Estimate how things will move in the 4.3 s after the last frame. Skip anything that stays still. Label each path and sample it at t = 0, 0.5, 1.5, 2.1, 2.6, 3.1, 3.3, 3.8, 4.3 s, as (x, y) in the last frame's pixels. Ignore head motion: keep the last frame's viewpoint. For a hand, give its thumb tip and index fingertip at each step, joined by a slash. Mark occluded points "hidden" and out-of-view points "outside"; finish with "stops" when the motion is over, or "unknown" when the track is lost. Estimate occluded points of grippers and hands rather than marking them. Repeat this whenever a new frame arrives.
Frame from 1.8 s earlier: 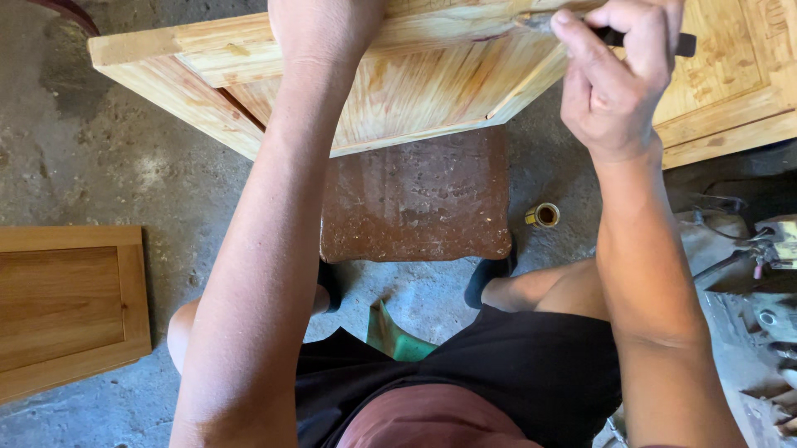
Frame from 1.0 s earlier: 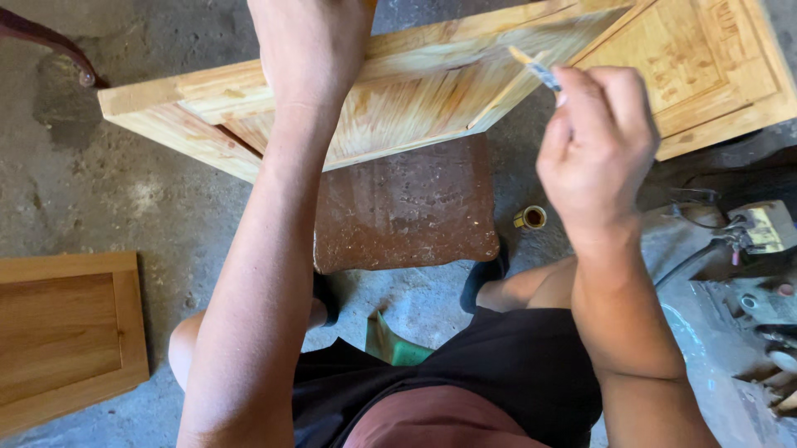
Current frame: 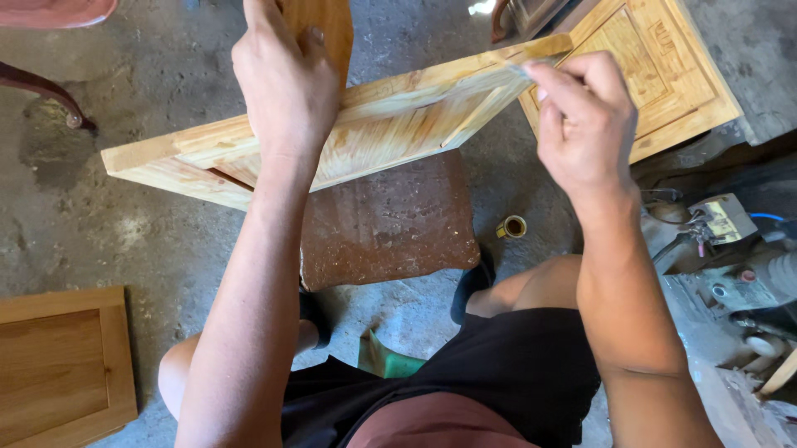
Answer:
small wooden board with putty: (318, 31) (321, 29) (323, 27) (319, 25) (320, 27) (345, 17) (360, 24) (361, 30) (353, 35)
thin metal putty knife: (560, 91) (571, 82) (582, 109) (530, 116) (553, 105) (525, 73) (496, 63) (457, 72) (578, 90)
left hand: (303, 31)/(281, 5) (302, 37)/(289, 36) (301, 33)/(287, 33) (297, 28)/(281, 13) (302, 24)/outside (314, 27)/(305, 20) (324, 40)/(314, 38) (325, 41)/(315, 36) (322, 42)/(306, 41)
right hand: (551, 94)/(530, 71) (553, 89)/(533, 78) (561, 111)/(535, 90) (528, 123)/(525, 95) (534, 105)/(527, 80) (529, 87)/(515, 57) (490, 64)/(470, 37) (449, 56)/(433, 43) (568, 97)/(547, 84)

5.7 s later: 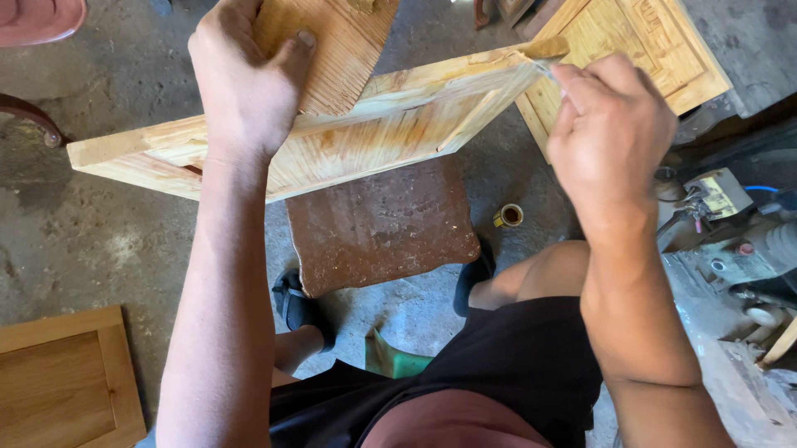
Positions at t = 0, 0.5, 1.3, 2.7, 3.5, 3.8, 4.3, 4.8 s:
thin metal putty knife: (573, 90) (546, 101) (565, 95) (590, 92) (545, 101) (548, 98) (605, 63) (581, 100)
left hand: (299, 36)/outside (310, 32)/(294, 7) (310, 37)/(290, 0) (303, 33)/(281, 13) (309, 33)/outside (304, 33)/outside (305, 41)/(282, 38) (300, 40)/(285, 29)
right hand: (571, 104)/(552, 81) (543, 103)/(533, 73) (549, 97)/(543, 77) (572, 103)/(553, 80) (561, 99)/(548, 76) (552, 99)/(536, 80) (584, 80)/(565, 71) (585, 115)/(567, 90)

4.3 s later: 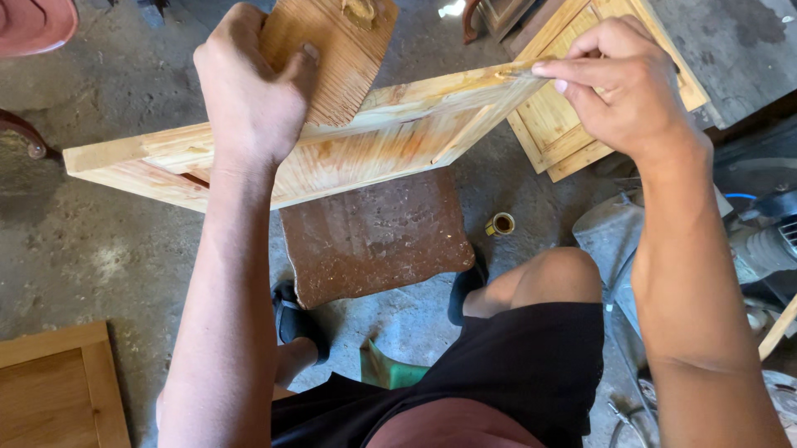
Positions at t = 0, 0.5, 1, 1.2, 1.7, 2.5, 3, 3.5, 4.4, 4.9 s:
thin metal putty knife: (583, 71) (562, 106) (546, 116) (557, 107) (533, 117) (555, 102) (521, 113) (500, 121) (548, 134) (525, 123)
left hand: (298, 53)/(276, 51) (294, 52)/(279, 42) (303, 47)/(283, 15) (305, 45)/(287, 19) (306, 46)/(287, 26) (306, 48)/(285, 23) (299, 49)/(277, 34) (300, 49)/(287, 22) (296, 48)/(286, 19) (289, 51)/(274, 29)
right hand: (564, 87)/(546, 79) (567, 120)/(549, 96) (549, 124)/(536, 100) (554, 123)/(540, 98) (529, 125)/(524, 100) (538, 102)/(532, 79) (525, 116)/(517, 91) (487, 135)/(498, 100) (537, 127)/(542, 118) (514, 113)/(517, 92)

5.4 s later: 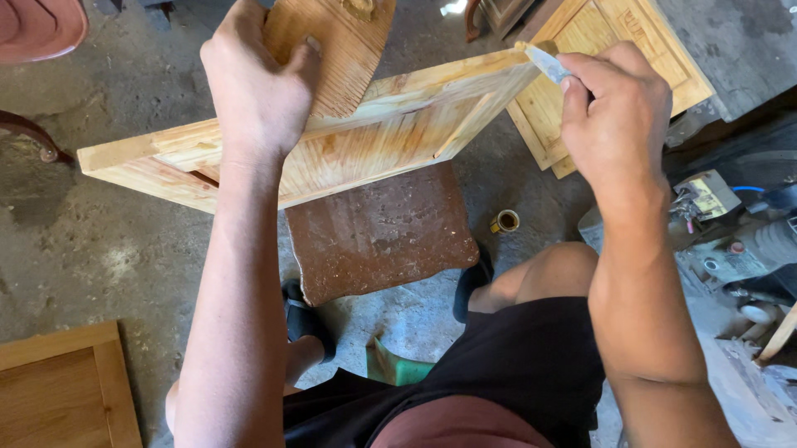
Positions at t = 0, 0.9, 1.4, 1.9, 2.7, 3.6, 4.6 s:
thin metal putty knife: (579, 91) (539, 102) (499, 119) (572, 94) (535, 104) (515, 111) (559, 99)
left hand: (299, 46)/(280, 40) (303, 39)/(284, 12) (306, 42)/(290, 26) (310, 39)/(291, 39) (306, 35)/(288, 16) (301, 28)/(277, 16) (297, 35)/(275, 19)
right hand: (569, 87)/(563, 67) (532, 108)/(526, 84) (490, 130)/(486, 99) (565, 90)/(551, 72) (535, 107)/(527, 79) (513, 120)/(500, 93) (550, 95)/(547, 70)

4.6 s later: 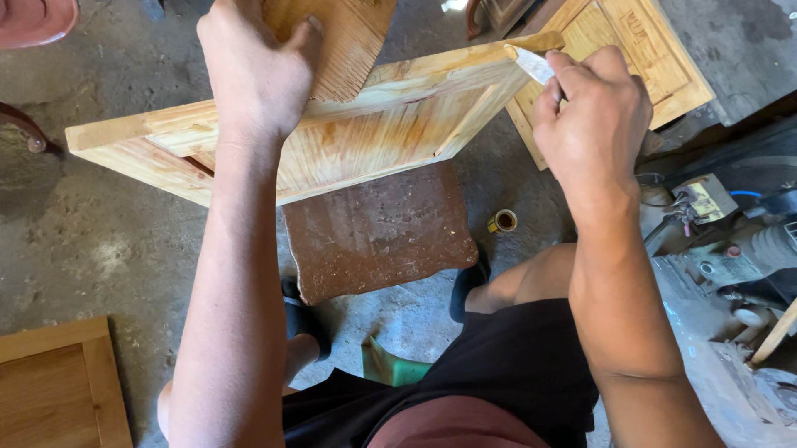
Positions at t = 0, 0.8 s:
thin metal putty knife: (567, 92) (541, 105)
right hand: (558, 89)/(554, 62) (535, 103)/(531, 75)

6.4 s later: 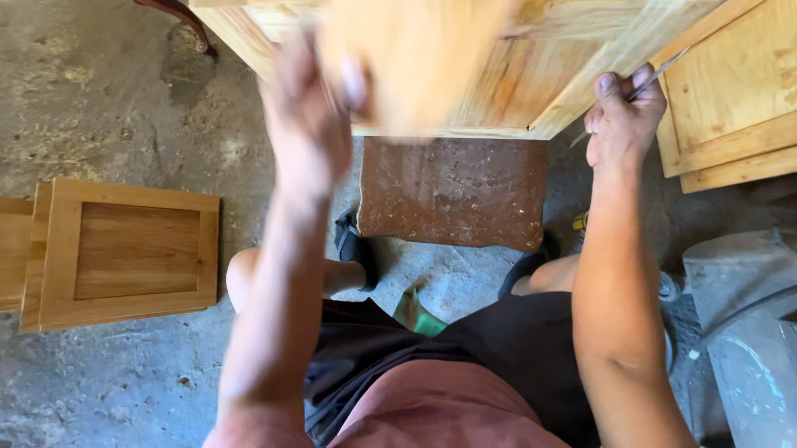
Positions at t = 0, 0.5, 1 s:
pale wooden cabinet door: (479, 56) (444, 74) hidden
small wooden board with putty: (411, 52) (461, 208) (456, 212)
thin metal putty knife: (635, 92) (622, 105) (644, 119)
left hand: (375, 129)/(366, 102) (428, 201)/(417, 179) unknown
right hand: (605, 76)/(617, 83) (598, 79)/(608, 87) (616, 111)/(643, 96)

